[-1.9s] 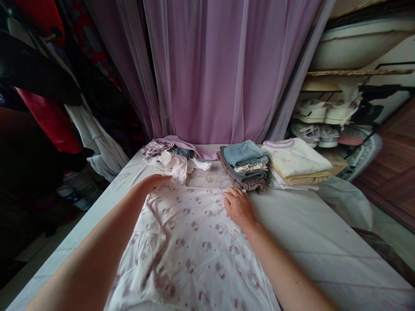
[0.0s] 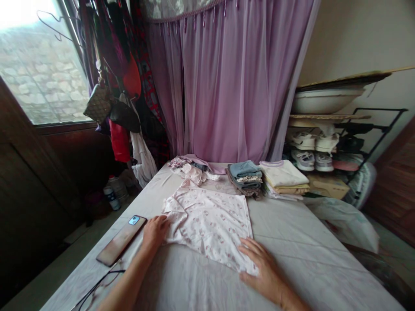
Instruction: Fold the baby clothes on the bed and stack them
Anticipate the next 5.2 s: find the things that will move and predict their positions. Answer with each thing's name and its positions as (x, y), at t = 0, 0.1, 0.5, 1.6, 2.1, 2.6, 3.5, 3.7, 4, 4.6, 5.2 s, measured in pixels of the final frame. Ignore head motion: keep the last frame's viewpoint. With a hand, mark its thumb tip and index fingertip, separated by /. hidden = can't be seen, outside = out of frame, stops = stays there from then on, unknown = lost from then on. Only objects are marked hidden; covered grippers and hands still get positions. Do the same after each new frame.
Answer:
left hand: (167, 221)/(167, 218) (165, 220)/(167, 218) (174, 233)/(175, 219) (162, 244)/(170, 240) unknown
right hand: (241, 271)/(237, 249) (242, 273)/(237, 252) (246, 256)/(240, 252) (248, 256)/(240, 257) (244, 259)/(242, 263) (242, 257)/(249, 271) (242, 258)/(248, 270) (243, 258)/(248, 269) (243, 258)/(248, 269) (242, 257)/(248, 268) (205, 209)/(204, 199)

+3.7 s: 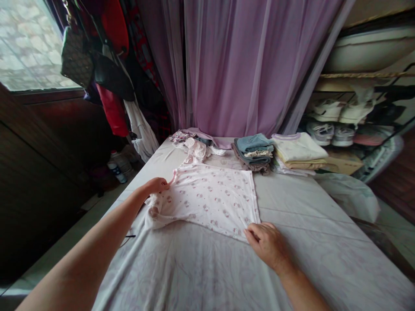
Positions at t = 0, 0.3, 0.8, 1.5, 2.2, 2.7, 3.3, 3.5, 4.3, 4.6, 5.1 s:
left hand: (169, 188)/(166, 190) (172, 183)/(169, 185) (174, 171)/(176, 168) (194, 173)/(195, 168) (190, 167)/(191, 167) unknown
right hand: (246, 229)/(251, 237) (246, 228)/(251, 237) (247, 227)/(251, 237) (209, 184)/(208, 174) (232, 179)/(236, 173) (231, 180)/(235, 173) (231, 180)/(236, 173) (231, 179)/(236, 173) (222, 196)/(226, 187) (241, 201)/(243, 191) (255, 178)/(255, 178)

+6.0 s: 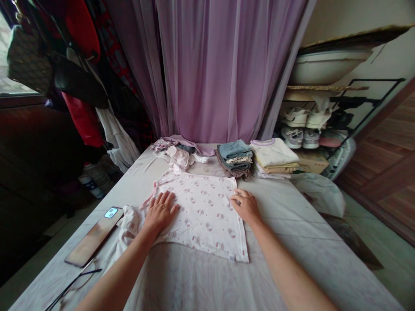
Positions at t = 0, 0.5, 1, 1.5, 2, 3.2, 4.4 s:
left hand: (177, 205)/(173, 195) (176, 204)/(174, 195) (235, 208)/(232, 199) (194, 198)/(189, 189) (190, 195)/(187, 187) (157, 182)/(156, 183) (179, 180)/(180, 175)
right hand: (233, 199)/(230, 198) (233, 208)/(230, 201) (238, 207)/(234, 198) stops

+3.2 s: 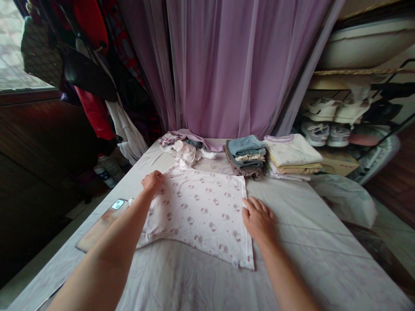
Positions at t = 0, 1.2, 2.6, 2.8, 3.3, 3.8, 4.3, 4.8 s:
pale pink patterned baby shirt: (198, 208) (198, 209) (193, 208) (193, 208) (193, 208) (191, 209) (190, 214) (196, 210)
left hand: (163, 177)/(161, 178) (184, 176)/(185, 170) (175, 203)/(173, 191) (176, 204)/(173, 192) (171, 211)/(168, 199) (122, 213)/(137, 202) (153, 185)/(155, 179) (156, 206)/(155, 205)
right hand: (247, 208)/(243, 200) (246, 210)/(243, 201) (206, 227)/(208, 212) (227, 236)/(228, 219) (234, 239)/(235, 222) stops

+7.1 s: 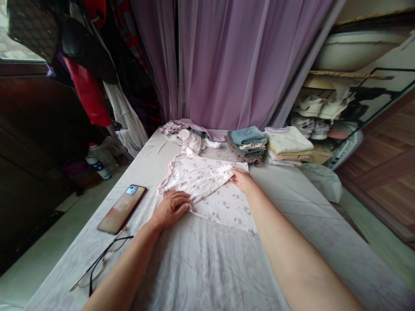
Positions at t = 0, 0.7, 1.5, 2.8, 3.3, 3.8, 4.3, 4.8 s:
pale pink patterned baby shirt: (206, 188) (211, 188) (212, 187) (211, 175) stops
left hand: (188, 203)/(191, 203) (177, 193)/(178, 187) (192, 191)/(200, 185) (169, 177)/(163, 182) (169, 175)/(165, 174) (161, 183)/(164, 179) (165, 183)/(164, 183) (160, 188)/(162, 187)
right hand: (229, 168)/(231, 167) (185, 203)/(178, 201) (252, 231)/(246, 224) (249, 189)/(250, 180) (248, 186)/(250, 180) (253, 187)/(253, 181) (249, 193)/(249, 186) (252, 197)/(250, 189)

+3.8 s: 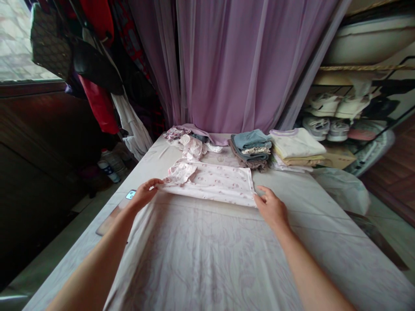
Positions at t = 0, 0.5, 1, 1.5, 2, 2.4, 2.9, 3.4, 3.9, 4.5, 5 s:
left hand: (159, 189)/(163, 185) (162, 189)/(162, 189) (158, 194)/(160, 193) (199, 201)/(204, 194) (196, 202)/(195, 190) (219, 207)/(218, 194) (186, 202)/(183, 191) (178, 197)/(178, 189) (183, 201)/(178, 192) (175, 200)/(172, 189) (166, 194)/(165, 183)
right hand: (254, 196)/(255, 189) (250, 202)/(251, 194) (253, 206)/(251, 197) (206, 208)/(204, 196) (238, 212)/(238, 198) (237, 213)/(238, 198) (236, 210)/(237, 198) (204, 206)/(206, 192) (242, 210)/(242, 197) stops

